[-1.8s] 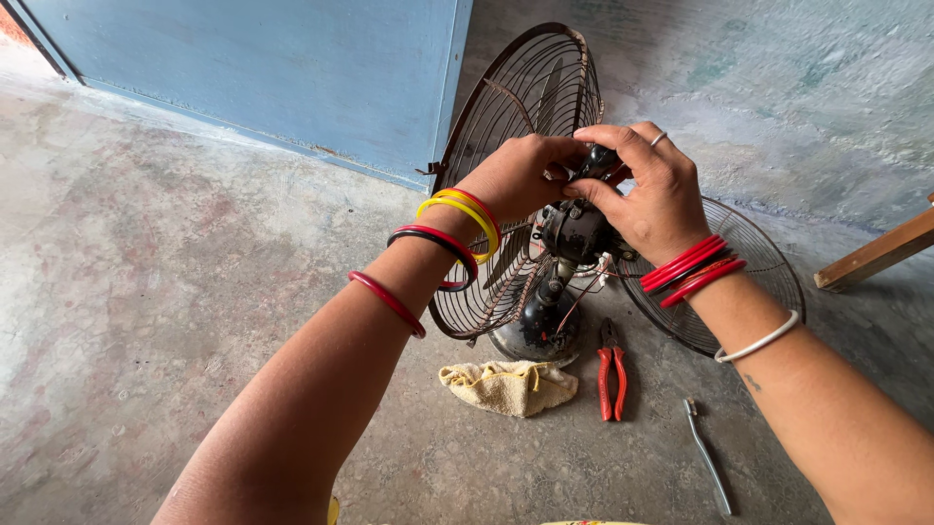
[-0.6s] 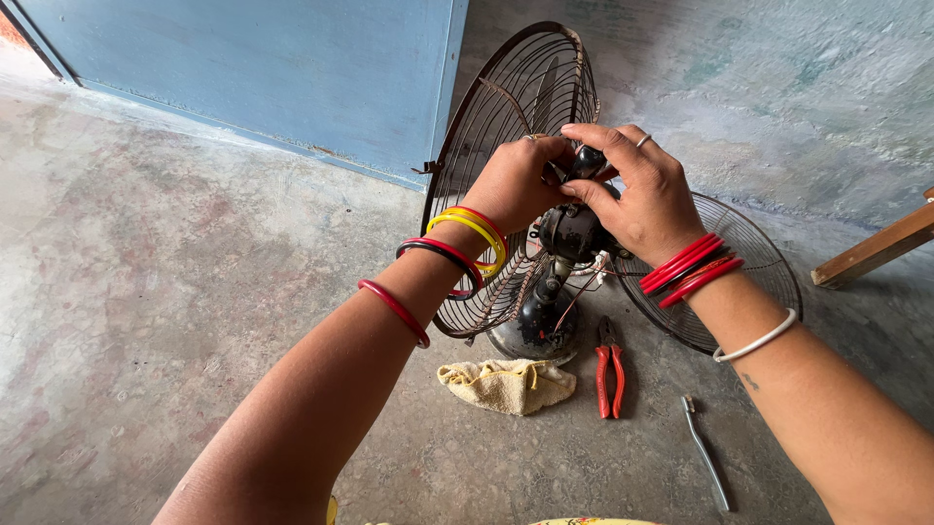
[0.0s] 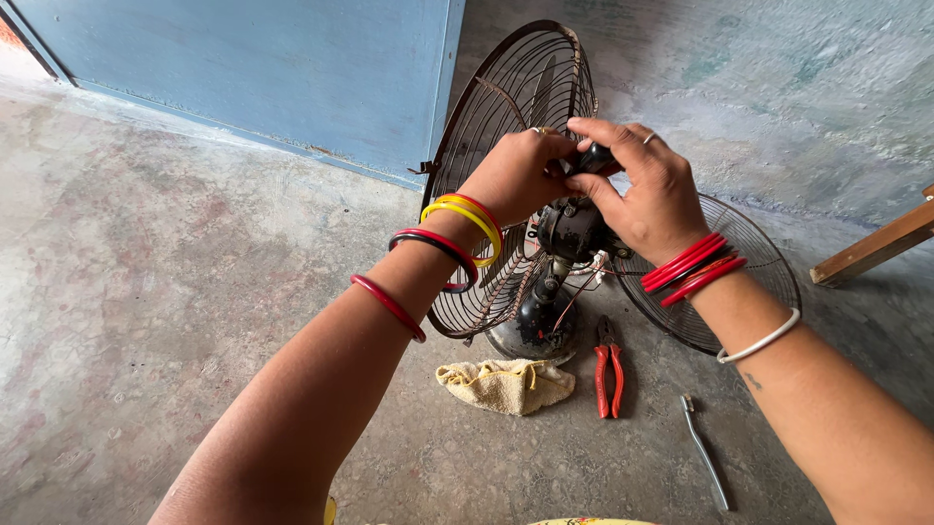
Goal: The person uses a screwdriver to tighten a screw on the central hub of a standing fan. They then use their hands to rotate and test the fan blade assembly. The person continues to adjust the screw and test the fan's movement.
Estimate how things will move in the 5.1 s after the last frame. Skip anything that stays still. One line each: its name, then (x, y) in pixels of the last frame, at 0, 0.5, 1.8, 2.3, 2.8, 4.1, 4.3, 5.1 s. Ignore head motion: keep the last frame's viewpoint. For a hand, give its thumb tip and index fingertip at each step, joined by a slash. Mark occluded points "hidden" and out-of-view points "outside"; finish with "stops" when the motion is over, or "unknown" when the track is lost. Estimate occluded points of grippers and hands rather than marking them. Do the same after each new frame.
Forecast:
black-handled screwdriver: (587, 160) (590, 160) (579, 158) (576, 160) (573, 162) (596, 151) (602, 167) (610, 190)
left hand: (577, 188)/(579, 157) (577, 189)/(584, 160) (564, 185)/(573, 160) (565, 187)/(571, 161) (560, 188)/(572, 159) (558, 188)/(571, 164) (542, 212)/(551, 207) (554, 202)/(556, 192)
right hand: (575, 181)/(577, 123) (569, 184)/(578, 129) (558, 185)/(564, 126) (555, 187)/(560, 127) (551, 191)/(557, 132) (580, 157)/(590, 101) (591, 168)/(600, 116) (603, 177)/(609, 134)

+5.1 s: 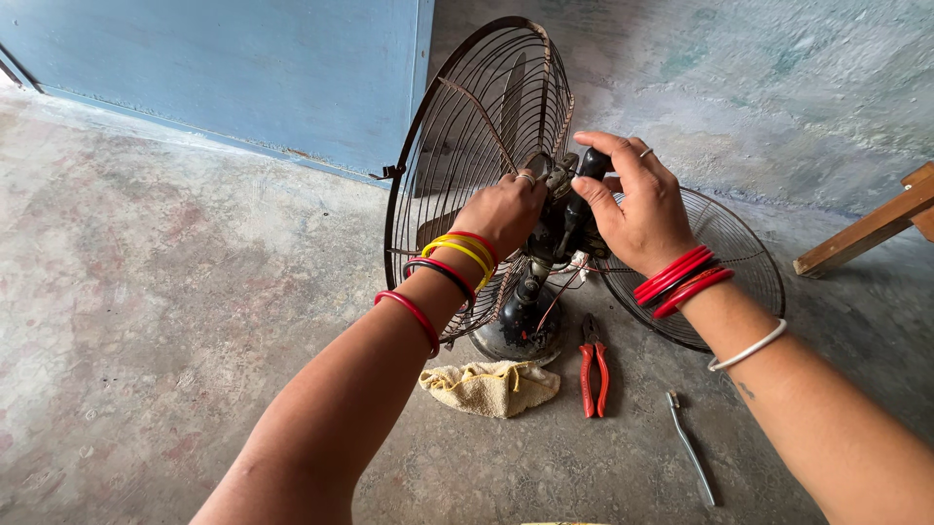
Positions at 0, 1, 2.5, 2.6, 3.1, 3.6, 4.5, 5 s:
black-handled screwdriver: (581, 194) (607, 225) (301, 298) (313, 287) (320, 259) (288, 254) stops
rusty rear wire fan guard: (479, 178) (484, 184) (514, 273) stops
small dark metal nut: hidden hidden (212, 274) (212, 274) (237, 281) hidden hidden hidden
left hand: (531, 205)/(533, 195) (532, 263)/(530, 262) (270, 318)/(270, 307) (270, 312)/(266, 300) (253, 310)/(264, 303) (340, 261)/(348, 242) (406, 320)/(411, 303) (291, 311)/(302, 292)
right hand: (575, 181)/(579, 136) (565, 226)/(560, 198) (381, 329)/(382, 325) (392, 327)/(393, 322) (408, 319)/(409, 314) (403, 317)/(418, 295) (397, 347)/(406, 327) (386, 351)/(384, 324)

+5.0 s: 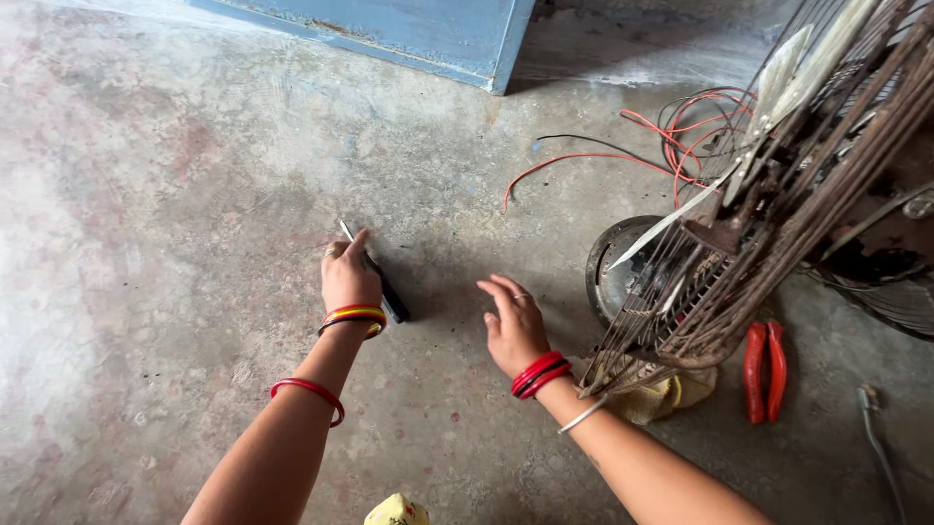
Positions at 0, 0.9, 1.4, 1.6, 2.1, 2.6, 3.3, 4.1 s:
black-handled screwdriver: (376, 277) (469, 271) (505, 269) stops
left hand: (360, 264)/(368, 236) (377, 266)/(377, 266) (454, 297)/(449, 292) (517, 329)/(508, 327) (721, 325)/(709, 326) (693, 347)/(683, 342) (681, 345)/(673, 344) (661, 375)/(662, 357)
right hand: (491, 315)/(486, 283) (480, 319)/(472, 285) (531, 331)/(523, 300) (564, 347)/(569, 321) (747, 280)/(758, 257) (751, 266)/(752, 254) (706, 326)/(705, 324) (704, 344)/(701, 335)

